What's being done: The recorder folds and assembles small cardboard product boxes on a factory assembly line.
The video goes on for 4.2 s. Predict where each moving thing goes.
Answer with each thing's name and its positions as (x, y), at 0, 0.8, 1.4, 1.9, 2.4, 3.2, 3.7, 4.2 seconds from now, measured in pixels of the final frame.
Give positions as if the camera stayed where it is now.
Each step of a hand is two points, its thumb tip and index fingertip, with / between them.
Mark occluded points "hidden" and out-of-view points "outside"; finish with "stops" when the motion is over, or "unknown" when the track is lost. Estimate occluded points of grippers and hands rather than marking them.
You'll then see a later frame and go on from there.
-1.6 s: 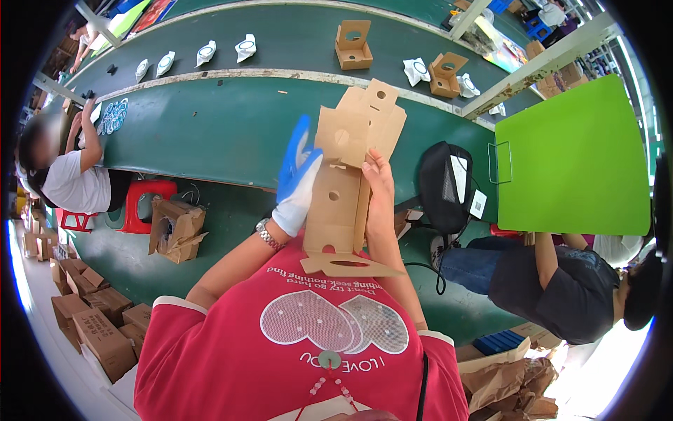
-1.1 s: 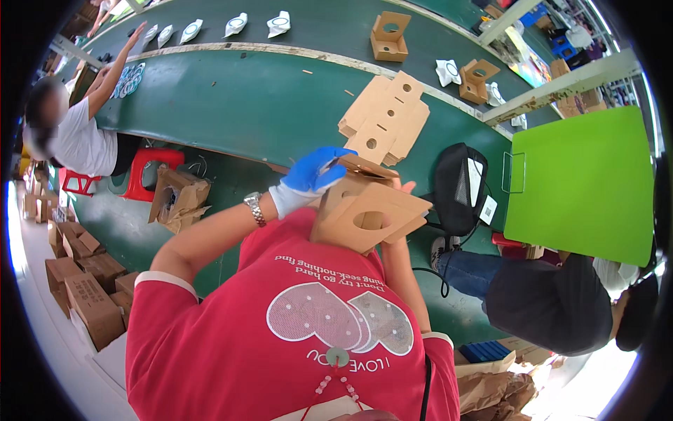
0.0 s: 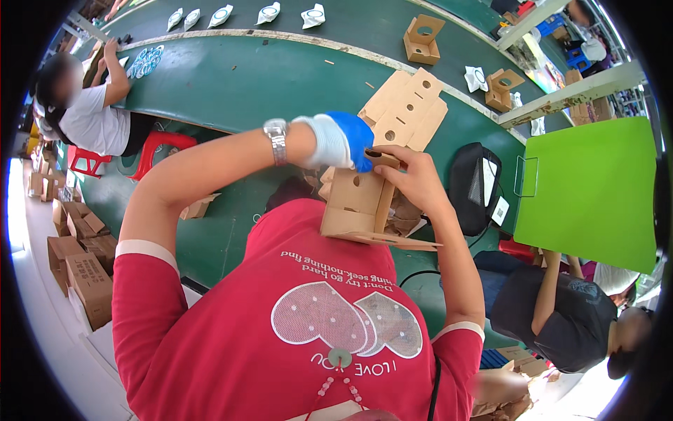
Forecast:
brown cardboard box with round window: (363, 198) (411, 88) (378, 132) (357, 183) (364, 169) (367, 147) (400, 144) (384, 143)
left hand: (367, 169)/(355, 157) (367, 116)/(376, 70) (362, 126)/(372, 121) (343, 151)/(349, 137) (350, 146)/(343, 120) (352, 137)/(349, 133) (403, 166)/(410, 108) (392, 162)/(388, 114)
right hand: (380, 171)/(374, 150) (423, 133)/(416, 136) (374, 172)/(412, 143) (388, 184)/(376, 171) (396, 151)/(398, 150) (385, 153)/(385, 155) (394, 146)/(403, 149) (397, 143)/(404, 143)

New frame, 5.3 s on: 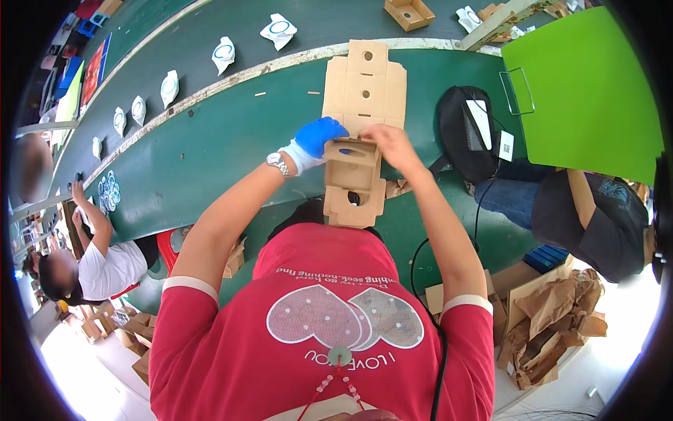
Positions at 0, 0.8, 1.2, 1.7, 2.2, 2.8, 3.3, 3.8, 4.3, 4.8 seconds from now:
brown cardboard box with round window: (352, 163) (351, 159) (354, 161) (351, 161) (354, 147) (213, 36) (230, 36) stops
brown cardboard box with round window: (365, 100) (365, 100) (365, 100) (365, 100) (365, 100) (365, 100) (361, 115) (355, 115) (310, 197) (334, 199)
left hand: (340, 151)/(346, 136) (331, 142)/(341, 129) (349, 144)/(330, 138) (333, 143)/(326, 139) (313, 137)/(315, 130) (197, 45)/(199, 49) (334, 183)/(334, 180) (350, 185)/(347, 184) (262, 174)/(268, 155) (283, 183)/(299, 155)
right hand: (367, 139)/(363, 136) (367, 151)/(368, 137) (371, 153)/(368, 139) (369, 152)/(365, 142) (372, 145)/(371, 133) (358, 150)/(377, 135) (354, 196)/(389, 183) (360, 180)/(359, 187) (358, 204)/(330, 212) (351, 181)/(347, 136)

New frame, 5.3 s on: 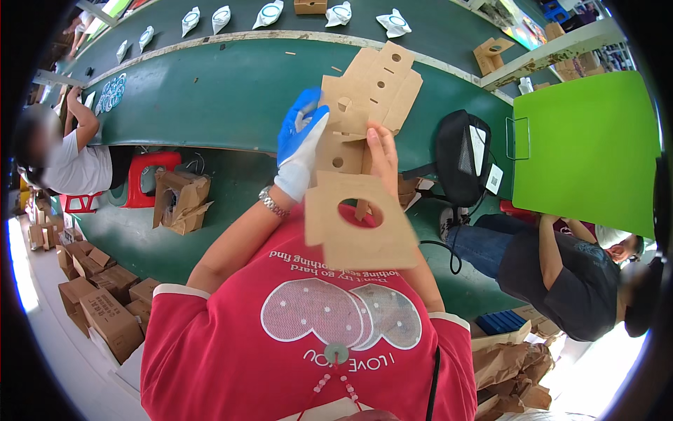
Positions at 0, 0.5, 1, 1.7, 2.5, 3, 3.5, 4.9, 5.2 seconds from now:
brown cardboard box with round window: (344, 163) (347, 177) (354, 194) (363, 183) (365, 165) (345, 181) (348, 182) (336, 190) (340, 193)
left hand: (323, 111)/(324, 103) (335, 132)/(340, 132) (355, 173)/(351, 156) (360, 132)/(364, 136) (332, 162)/(338, 148) (334, 181)/(317, 127) (335, 193)/(337, 135) (316, 156)/(303, 132) (309, 167)/(310, 140)
right hand: (372, 131)/(366, 127) (395, 135)/(362, 132) (358, 169)/(354, 152) (376, 151)/(382, 146) (400, 141)/(380, 123) (361, 185)/(369, 145) (349, 155)/(363, 144) (353, 163)/(361, 154) (369, 174)/(361, 162)

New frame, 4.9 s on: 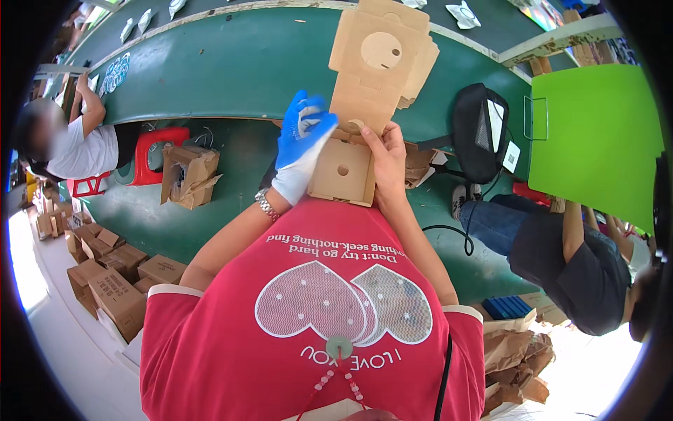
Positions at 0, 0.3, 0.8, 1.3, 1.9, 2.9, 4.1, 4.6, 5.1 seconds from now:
brown cardboard box with round window: (347, 158) (351, 161) (360, 169) (342, 140) (374, 103) (353, 120) outside outside (406, 16)
left hand: (325, 121)/(311, 97) (318, 132)/(319, 105) (347, 146)/(344, 135) (330, 103)/(327, 96) (381, 112)/(393, 47) (345, 103)/(351, 91) outside outside (361, 52)/(367, 42)
right hand: (364, 128)/(373, 120) (382, 141)/(374, 128) (357, 151)/(359, 139) (353, 112)/(359, 109) (378, 101)/(385, 102) (373, 116)/(377, 103) (380, 128)/(392, 129) (375, 136)/(380, 134) (429, 36)/(421, 33)

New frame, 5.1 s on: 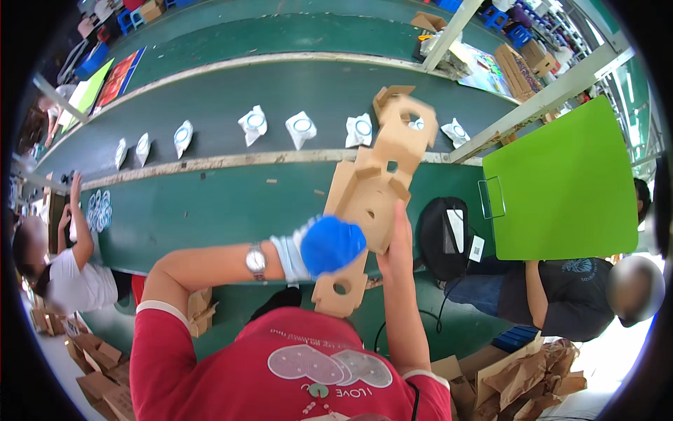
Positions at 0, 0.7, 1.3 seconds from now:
brown cardboard box with round window: (375, 200) (328, 309) (330, 311)
left hand: (345, 245)/(348, 237) (314, 291)/(315, 270) (292, 277)/(308, 271)
right hand: (396, 210)/(387, 197) (348, 293)/(349, 291) (370, 284)/(347, 275)

